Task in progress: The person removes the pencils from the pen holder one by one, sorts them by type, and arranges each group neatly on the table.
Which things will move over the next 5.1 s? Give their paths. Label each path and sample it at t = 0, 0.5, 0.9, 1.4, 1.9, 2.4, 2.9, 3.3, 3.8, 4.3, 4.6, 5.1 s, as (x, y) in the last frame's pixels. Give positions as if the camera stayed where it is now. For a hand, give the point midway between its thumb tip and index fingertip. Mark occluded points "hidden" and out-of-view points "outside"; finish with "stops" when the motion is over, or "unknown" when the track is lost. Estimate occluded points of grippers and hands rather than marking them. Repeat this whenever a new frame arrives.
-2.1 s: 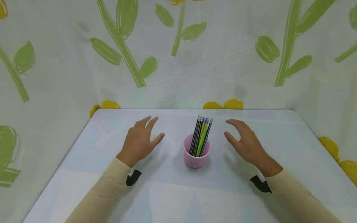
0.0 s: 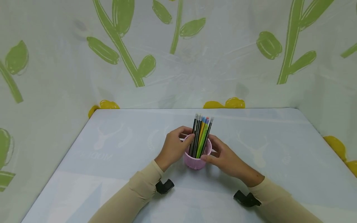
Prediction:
black striped pencil: (194, 136) (193, 135) (193, 134) (193, 135) (190, 132) (189, 129) (184, 125) (175, 120) (174, 126) (174, 132) (173, 135) (172, 139)
left hand: (194, 133) (194, 133) (194, 133) (194, 133) (191, 129) (190, 127) (185, 120) (174, 112) (174, 115) (175, 121) (174, 124) (174, 127)

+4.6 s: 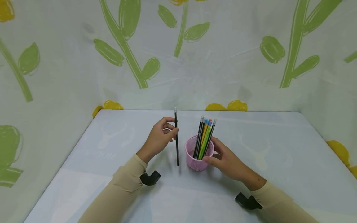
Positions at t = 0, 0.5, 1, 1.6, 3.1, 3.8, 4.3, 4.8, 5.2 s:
black striped pencil: (177, 137) (176, 140) (175, 146) (175, 150) (170, 168) stops
left hand: (177, 125) (177, 129) (177, 135) (176, 140) (174, 134) (189, 124) (198, 129) (199, 131) (199, 132)

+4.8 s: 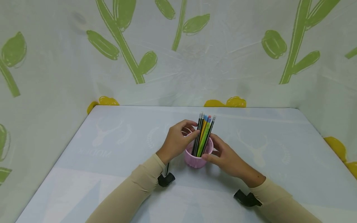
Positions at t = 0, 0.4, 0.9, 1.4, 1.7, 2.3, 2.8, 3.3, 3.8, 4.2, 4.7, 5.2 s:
black striped pencil: (196, 134) (196, 134) (197, 135) (197, 135) (197, 135) (196, 134) (191, 129) (183, 122) (171, 120) (167, 128) (168, 135) (167, 141)
left hand: (198, 129) (198, 129) (198, 129) (198, 129) (197, 130) (198, 129) (190, 121) (180, 113) (166, 107) (164, 113) (169, 121) (169, 127)

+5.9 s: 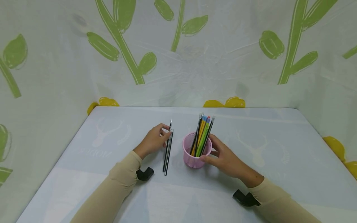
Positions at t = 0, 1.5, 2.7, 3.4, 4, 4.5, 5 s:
black striped pencil: (167, 146) (166, 153) (167, 153) (164, 167) stops
left hand: (170, 132) (170, 141) (170, 137) (189, 128) (196, 131) stops

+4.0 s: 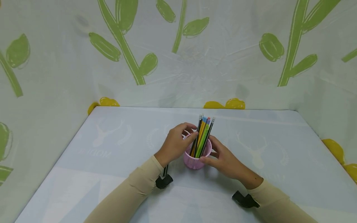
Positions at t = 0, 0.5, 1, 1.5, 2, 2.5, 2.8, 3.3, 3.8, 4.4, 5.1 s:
black striped pencil: (197, 129) (197, 132) (197, 134) (197, 135) (196, 134) (194, 133) (193, 130) (187, 122) (177, 118) (172, 124) (169, 136)
left hand: (196, 131) (197, 133) (197, 134) (197, 134) (197, 135) (196, 131) (194, 128) (187, 119) (174, 109) (170, 109) (171, 122)

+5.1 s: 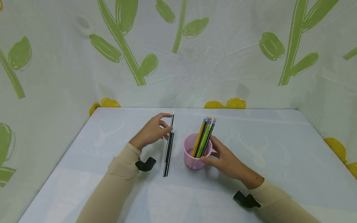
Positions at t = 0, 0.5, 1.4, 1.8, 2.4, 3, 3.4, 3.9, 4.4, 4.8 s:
black striped pencil: (170, 136) (167, 142) (166, 151) (166, 152) (166, 152) (165, 159) stops
left hand: (171, 122) (169, 128) (169, 136) (169, 137) (169, 138) (172, 130) (181, 127) (190, 130) (196, 134) (198, 136)

